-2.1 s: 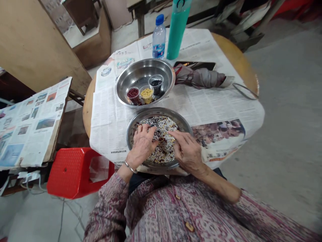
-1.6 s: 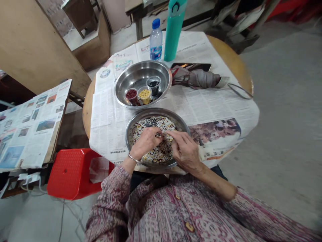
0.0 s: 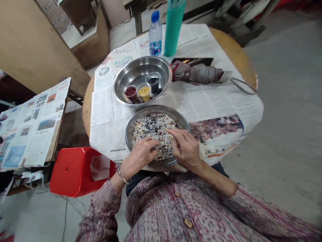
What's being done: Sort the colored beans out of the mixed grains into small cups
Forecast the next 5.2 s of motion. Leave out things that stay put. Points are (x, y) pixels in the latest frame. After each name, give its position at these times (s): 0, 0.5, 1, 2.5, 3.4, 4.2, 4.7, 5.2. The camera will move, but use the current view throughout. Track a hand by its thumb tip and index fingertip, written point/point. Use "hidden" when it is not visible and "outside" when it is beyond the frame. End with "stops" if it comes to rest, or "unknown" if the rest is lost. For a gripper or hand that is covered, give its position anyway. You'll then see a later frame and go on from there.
left hand: (154, 149)/(159, 147) (156, 132)/(161, 129) (147, 137)/(151, 138) (166, 153)/(169, 153) (145, 141)/(148, 138) (138, 148)/(143, 146) (135, 147)/(140, 146) (136, 147)/(140, 147)
right hand: (174, 139)/(164, 129) (173, 139)/(165, 129) (173, 138)/(165, 130) (175, 141)/(167, 143) (169, 141)/(163, 139) (159, 153)/(155, 158) (157, 155)/(154, 158) (147, 134)/(141, 130)

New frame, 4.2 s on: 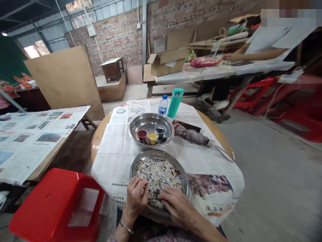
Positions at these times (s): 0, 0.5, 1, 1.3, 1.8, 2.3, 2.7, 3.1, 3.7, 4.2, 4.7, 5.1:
left hand: (145, 185)/(150, 185) (142, 184)/(147, 184) (142, 184)/(147, 185) (143, 186)/(146, 186) (151, 184)/(153, 180) (158, 193)/(157, 191) (168, 196)/(162, 186) (147, 187)/(151, 189) (148, 174)/(153, 171) (160, 189)/(161, 191) (150, 173)/(153, 173) (157, 167)/(156, 159)
right hand: (164, 198)/(159, 202) (161, 200)/(157, 204) (152, 174)/(147, 168) (152, 189)/(144, 186) (163, 185)/(159, 180) (163, 190)/(160, 190) (169, 185)/(164, 180) (164, 195)/(162, 196) (168, 183)/(162, 176) (167, 193)/(163, 195) (166, 172)/(160, 169) (164, 182)/(157, 180)

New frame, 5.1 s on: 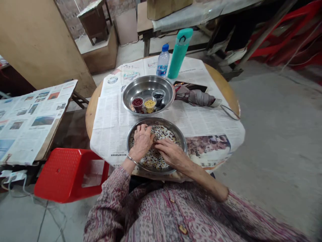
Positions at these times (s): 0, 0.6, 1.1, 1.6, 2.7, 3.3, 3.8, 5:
left hand: (154, 135)/(152, 128) (164, 153)/(167, 153) (168, 155)/(168, 142) (144, 141)/(148, 143) (139, 148)/(143, 150) (135, 148)/(140, 149) stops
right hand: (160, 148)/(153, 147) (181, 144)/(174, 138) (180, 145)/(173, 139) (179, 145)/(172, 139) (169, 154)/(164, 156) (141, 142)/(139, 132) (152, 140)/(146, 141) (147, 150)/(141, 151)

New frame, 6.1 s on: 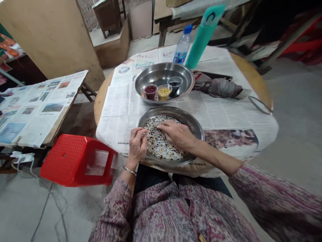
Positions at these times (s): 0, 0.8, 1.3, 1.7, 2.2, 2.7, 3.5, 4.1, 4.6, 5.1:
right hand: (163, 131)/(156, 131) (183, 145)/(180, 149) (166, 126)/(161, 123) (157, 137)/(151, 137) (152, 141)/(150, 141) (170, 123)/(168, 122) (157, 145)/(153, 147) (169, 146)/(163, 150) (153, 133)/(147, 131) (165, 137)/(164, 138)

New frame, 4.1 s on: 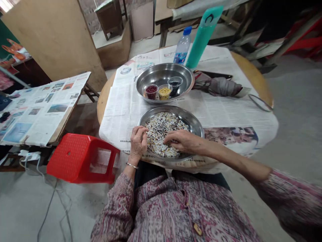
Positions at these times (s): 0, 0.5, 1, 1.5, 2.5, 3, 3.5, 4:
left hand: (144, 132)/(149, 132) (144, 132)/(148, 132) (144, 132)/(148, 131) (153, 138)/(151, 133) (162, 125)/(159, 118) (163, 126)/(168, 127) (174, 132)/(178, 132) (166, 132)/(165, 122)
right hand: (170, 144)/(164, 147) (154, 131)/(149, 130) (166, 135)/(165, 136) (180, 141)/(178, 141) (189, 139)/(183, 129) stops

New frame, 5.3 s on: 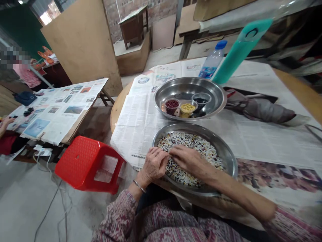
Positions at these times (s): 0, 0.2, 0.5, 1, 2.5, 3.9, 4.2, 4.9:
left hand: (169, 156)/(169, 161) (169, 157)/(169, 162) (169, 158)/(173, 154) stops
right hand: (174, 156)/(170, 157) (165, 156)/(159, 151) (183, 143)/(182, 143) (180, 156)/(175, 156) (186, 170)/(182, 173) (197, 158)/(182, 153) (182, 167)/(179, 168) (174, 170)/(170, 171)

